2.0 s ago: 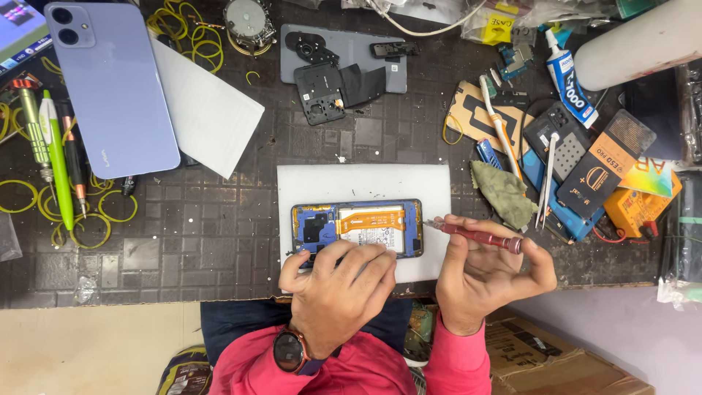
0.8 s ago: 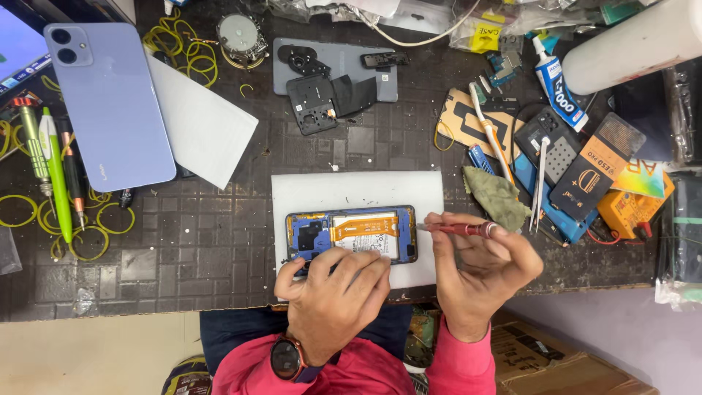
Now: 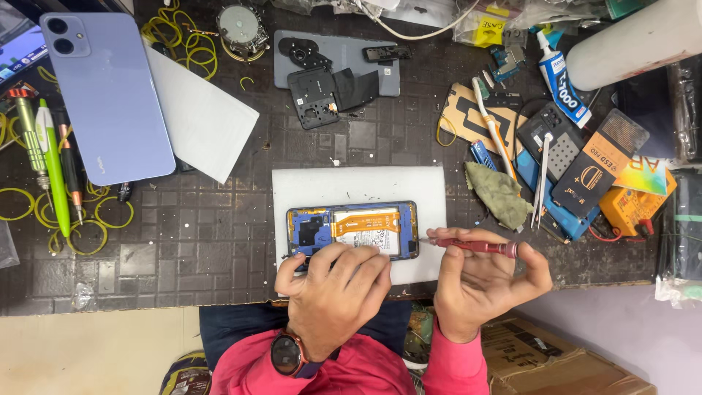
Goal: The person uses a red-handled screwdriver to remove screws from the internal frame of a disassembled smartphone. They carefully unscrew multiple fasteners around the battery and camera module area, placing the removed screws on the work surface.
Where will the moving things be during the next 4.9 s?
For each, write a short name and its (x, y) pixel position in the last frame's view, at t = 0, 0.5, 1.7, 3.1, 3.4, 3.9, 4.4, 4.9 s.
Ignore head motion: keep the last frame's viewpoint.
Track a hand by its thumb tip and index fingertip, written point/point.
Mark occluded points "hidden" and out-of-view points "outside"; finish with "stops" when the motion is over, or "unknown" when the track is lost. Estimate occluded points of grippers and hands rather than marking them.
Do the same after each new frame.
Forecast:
red-handled screwdriver: (472, 245) (472, 240) (455, 239) (360, 206) (361, 209) (361, 211) (349, 220) (353, 217)
left hand: (383, 264)/(378, 264) (383, 264)/(379, 263) (384, 264)/(380, 261) (304, 237)/(286, 208) (309, 236)/(286, 210) stops
right hand: (451, 240)/(514, 246) (456, 238)/(518, 243) (433, 241)/(493, 240) (350, 213)/(393, 195) (352, 215)/(393, 199) (353, 216)/(390, 203) (337, 222)/(372, 212) (344, 218)/(377, 215)

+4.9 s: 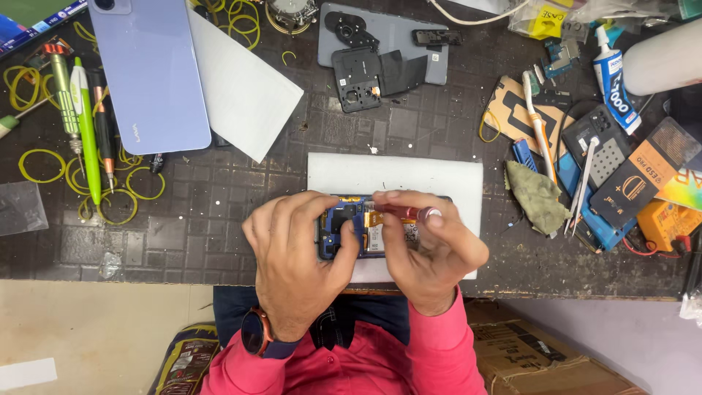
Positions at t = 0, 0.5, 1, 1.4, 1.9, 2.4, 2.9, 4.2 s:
red-handled screwdriver: (401, 212) (412, 210) (394, 203) (388, 203) (386, 209) (380, 213) (381, 213) (353, 204)
left hand: (347, 226)/(329, 198) (352, 224)/(335, 196) (319, 218)/(324, 200) (327, 218)/(323, 198) (335, 221)/(325, 198) (338, 222)/(329, 197) (339, 222)/(330, 197) (332, 222)/(328, 196)
right hand: (388, 211)/(435, 213) (397, 211)/(454, 204) (386, 205)/(439, 195) (380, 207)/(430, 199) (382, 211)/(428, 207) (372, 215)/(417, 212) (374, 214)/(419, 212) (346, 207)/(370, 194)

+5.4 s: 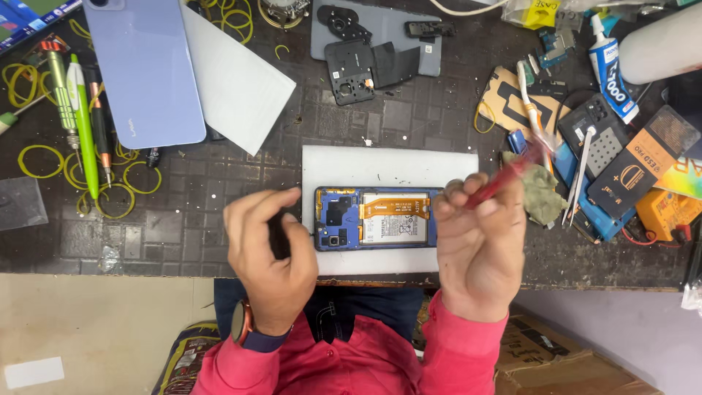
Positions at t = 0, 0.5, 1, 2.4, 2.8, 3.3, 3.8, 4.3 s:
red-handled screwdriver: (502, 179) (424, 231) (387, 237) (361, 259) (335, 284) (348, 295) (375, 276) (416, 246)
left hand: (287, 218)/(291, 192) (287, 226)/(298, 202) (287, 229)/(300, 206) (289, 237)/(299, 213) (288, 265)/(294, 240) (293, 267)/(288, 252) (305, 243)/(295, 224) (317, 227)/(329, 199)
right hand: (484, 201)/(499, 189) (398, 242)/(451, 210) (369, 240)/(386, 223) (337, 248)/(366, 238) (325, 286)/(342, 289) (343, 291)/(350, 278) (352, 270)/(364, 259) (388, 253)/(445, 255)

